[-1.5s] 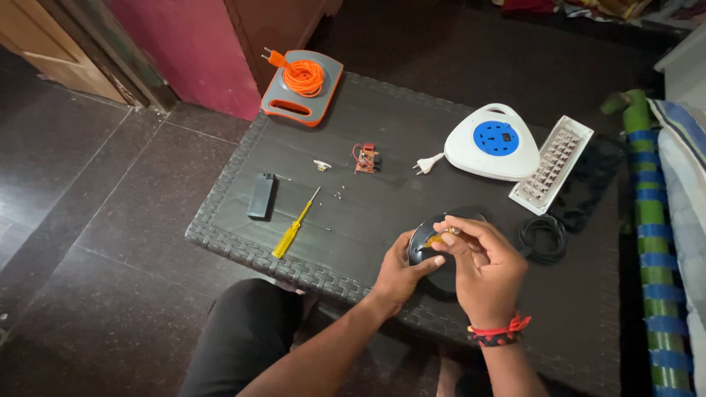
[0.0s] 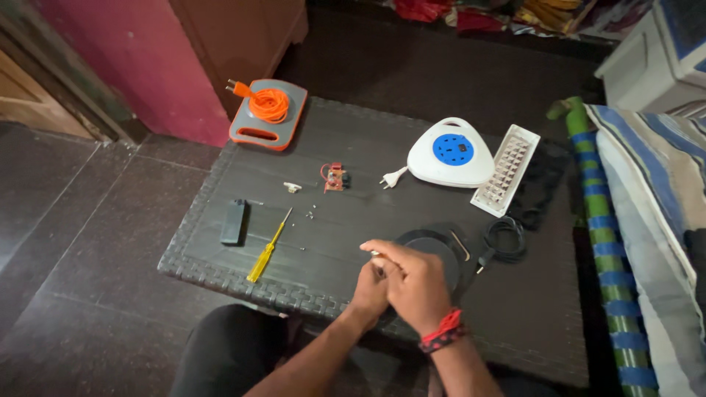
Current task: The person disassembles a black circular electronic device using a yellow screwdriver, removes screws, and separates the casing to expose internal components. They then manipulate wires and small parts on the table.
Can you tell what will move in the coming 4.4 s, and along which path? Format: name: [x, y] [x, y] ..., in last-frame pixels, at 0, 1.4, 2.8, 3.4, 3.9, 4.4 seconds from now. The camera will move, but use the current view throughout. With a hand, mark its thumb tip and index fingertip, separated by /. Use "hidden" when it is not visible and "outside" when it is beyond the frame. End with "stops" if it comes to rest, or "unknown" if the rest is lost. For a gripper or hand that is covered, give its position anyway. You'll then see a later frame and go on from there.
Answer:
black round extension reel body: [432, 256] [419, 257] [415, 257] stops
amber-yellow tester screwdriver with metal cap: [377, 257] [402, 257] [397, 254] [395, 256] stops
left hand: [403, 271]/[404, 264] [413, 270]/[400, 243] [415, 277]/[404, 243] stops
right hand: [382, 259]/[369, 245] [406, 245]/[410, 229] [408, 253]/[400, 237] [408, 254]/[398, 236] [405, 249]/[397, 232] [399, 253]/[412, 240]

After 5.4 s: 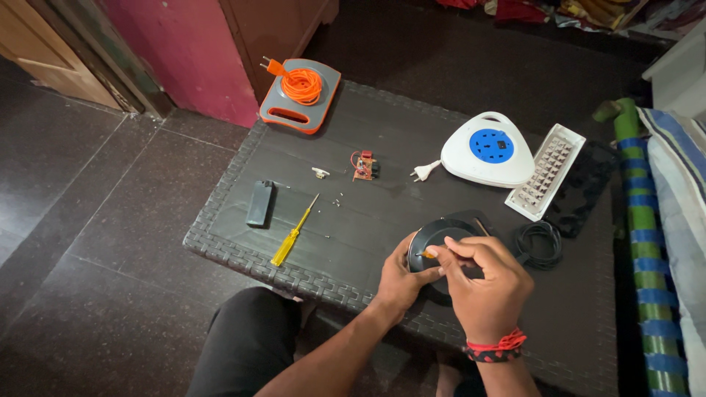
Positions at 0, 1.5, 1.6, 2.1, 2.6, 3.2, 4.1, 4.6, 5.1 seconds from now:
amber-yellow tester screwdriver with metal cap: [430, 254] [443, 247] [445, 247] [447, 259] [452, 248] [442, 254] [446, 255] [437, 254] [431, 253]
left hand: [444, 271]/[429, 233] [443, 268]/[431, 234] [442, 266]/[431, 235] [436, 265]/[426, 239] stops
right hand: [435, 246]/[451, 238] [442, 247]/[448, 230] [446, 245]/[456, 229] [457, 243]/[469, 244] [457, 240]/[471, 246] [442, 246]/[459, 248] [433, 246]/[459, 261] [427, 253]/[443, 252] [437, 245]/[438, 221]

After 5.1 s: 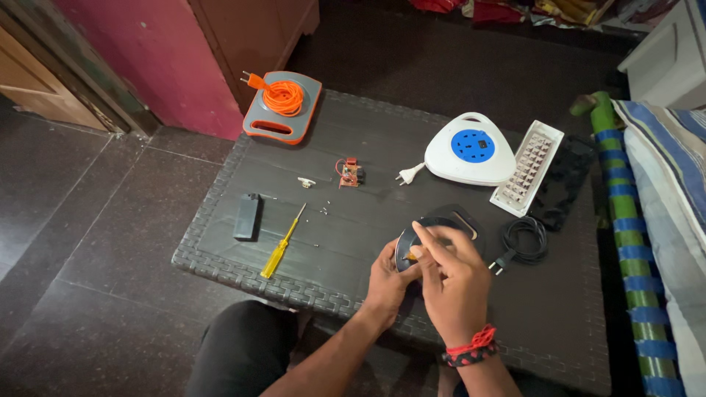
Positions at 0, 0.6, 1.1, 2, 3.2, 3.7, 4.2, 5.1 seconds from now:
black round extension reel body: [431, 246] [429, 248] [432, 246] [430, 246] [424, 246] [413, 231] [422, 231] [435, 211]
beige reel cover with handle: hidden hidden hidden hidden hidden hidden [413, 251] [466, 298]
amber-yellow tester screwdriver with metal cap: [413, 255] [416, 249] [419, 248] [409, 254] [507, 280] [473, 238] hidden hidden
left hand: [424, 262]/[412, 240] [424, 261]/[411, 238] [426, 262]/[412, 239] [423, 261]/[411, 239] [396, 263]/[399, 231] [384, 257]/[387, 216] [367, 237]/[389, 233] [392, 224]/[406, 229]
right hand: [418, 247]/[417, 223] [422, 247]/[418, 224] [429, 245]/[420, 223] [416, 249]/[413, 234] [534, 238]/[532, 224] [451, 233]/[458, 211] [410, 280]/[410, 261] [413, 251]/[418, 242]

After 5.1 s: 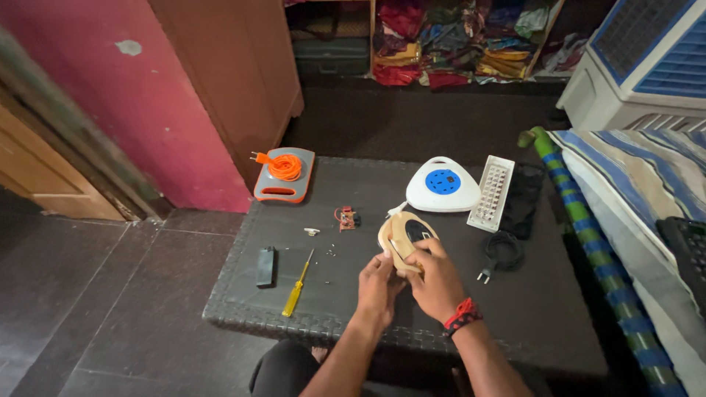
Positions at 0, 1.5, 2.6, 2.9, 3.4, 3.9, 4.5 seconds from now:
black round extension reel body: [417, 235] [419, 239] [489, 247] [478, 249] [420, 251] [379, 254] [418, 272]
beige reel cover with handle: [405, 241] [489, 258] [490, 267] stops
amber-yellow tester screwdriver with metal cap: hidden [524, 315] [515, 312] [507, 310] [474, 305] [477, 313] [480, 323]
left hand: [386, 252]/[398, 255] [373, 250]/[394, 238] [463, 327]/[432, 285] [460, 328]/[428, 282] [410, 276]/[415, 269] [366, 260]/[377, 260] [393, 265]/[415, 270]
right hand: [406, 270]/[408, 261] [527, 271]/[522, 275] [526, 246]/[517, 257] [511, 249]/[506, 258] [457, 257]/[450, 269] [490, 254]/[473, 251] [446, 259]/[439, 261]

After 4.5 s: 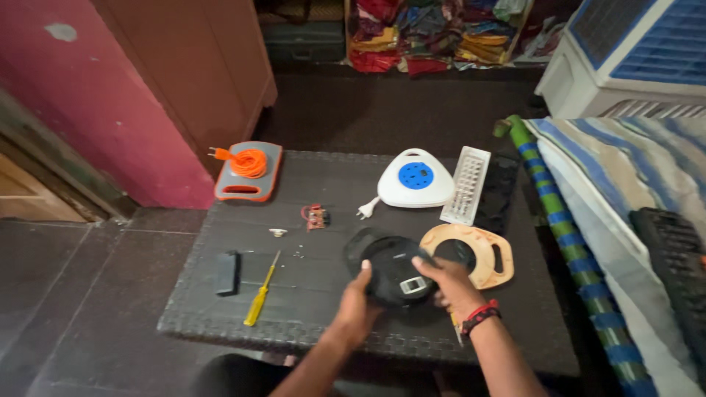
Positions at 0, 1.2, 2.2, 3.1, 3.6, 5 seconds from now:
black round extension reel body: [393, 270] [457, 253] [387, 294] [383, 283] [385, 280] [379, 270]
amber-yellow tester screwdriver with metal cap: [456, 323] [481, 313] [428, 342] [443, 345] [430, 333] [430, 350]
left hand: [366, 263]/[390, 268] [369, 290]/[344, 253] [382, 328]/[380, 333] [372, 298]/[377, 308] [375, 301]/[377, 305] [333, 268]/[365, 261]
right hand: [421, 257]/[415, 258] [490, 244]/[485, 257] [416, 276]/[420, 296] [404, 284]/[413, 302] [410, 287]/[416, 286] [402, 280]/[406, 284]

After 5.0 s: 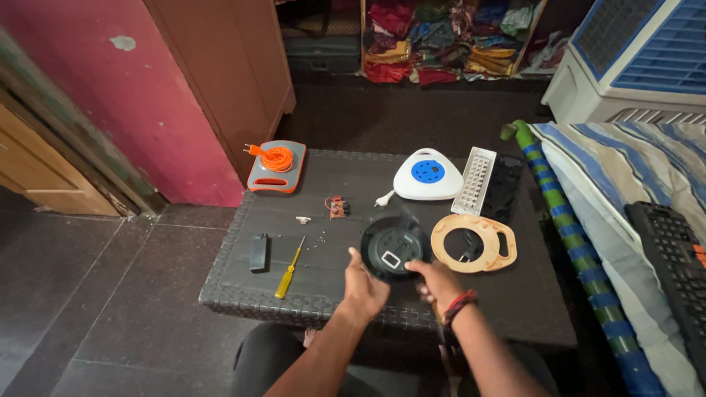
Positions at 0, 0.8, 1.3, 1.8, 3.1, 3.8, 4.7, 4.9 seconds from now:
black round extension reel body: [394, 246] [401, 258] [408, 261] [406, 259] [398, 250] [401, 246] [472, 276] [472, 276]
amber-yellow tester screwdriver with metal cap: [438, 318] [445, 319] [452, 304] [458, 291] [456, 270] hidden [519, 286] [519, 286]
left hand: [351, 250]/[379, 246] [338, 264]/[340, 259] [310, 252]/[315, 247] [343, 255]/[345, 249] [421, 269]/[394, 229] [420, 268]/[395, 227] outside/[664, 380] outside
right hand: [413, 258]/[416, 262] [418, 265]/[424, 271] [435, 270]/[438, 280] [472, 256]/[470, 247] [468, 247]/[469, 253] [437, 258]/[437, 256] outside outside

